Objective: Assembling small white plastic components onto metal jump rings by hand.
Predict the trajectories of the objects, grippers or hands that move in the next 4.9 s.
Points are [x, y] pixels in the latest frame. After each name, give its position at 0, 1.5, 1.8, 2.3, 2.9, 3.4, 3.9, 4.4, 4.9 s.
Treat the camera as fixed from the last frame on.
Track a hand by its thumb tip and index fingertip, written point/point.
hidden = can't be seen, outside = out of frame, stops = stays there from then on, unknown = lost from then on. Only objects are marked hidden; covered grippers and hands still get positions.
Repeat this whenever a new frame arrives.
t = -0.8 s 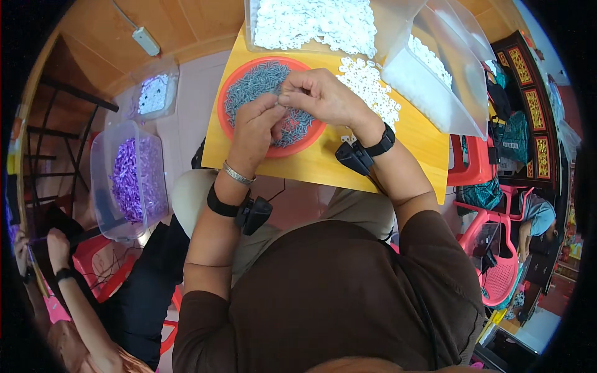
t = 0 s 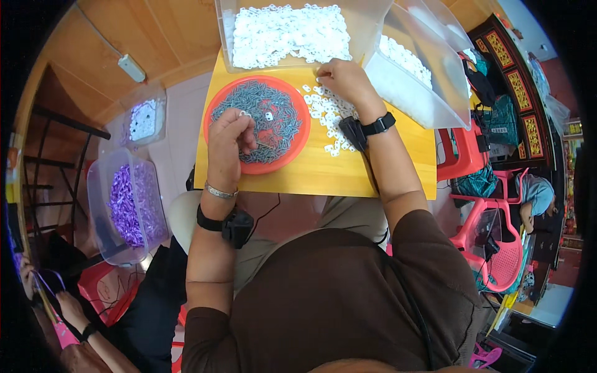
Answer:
small white plastic ring connector: [243, 114] [261, 116] [255, 113] [253, 113] [263, 118] [261, 119] [260, 115] [262, 118] [261, 120]
white plastic two-hole piece: [270, 116] [274, 103] [268, 116] [267, 115] [266, 105] [263, 113] [262, 111] [264, 115] [263, 117]
left hand: [244, 116]/[250, 126] [259, 119]/[266, 127] [253, 114]/[261, 123] [251, 115]/[260, 123] [262, 121]/[266, 130] [262, 121]/[268, 130] [259, 120]/[268, 125] [252, 116]/[268, 122] [250, 116]/[266, 121]
right hand: [323, 78]/[324, 74] [279, 100]/[272, 96] [271, 113]/[264, 110] [271, 115]/[264, 112] [270, 102]/[267, 100] [268, 110]/[264, 107] [267, 119]/[259, 108] [267, 126]/[260, 112] [263, 127]/[256, 111]

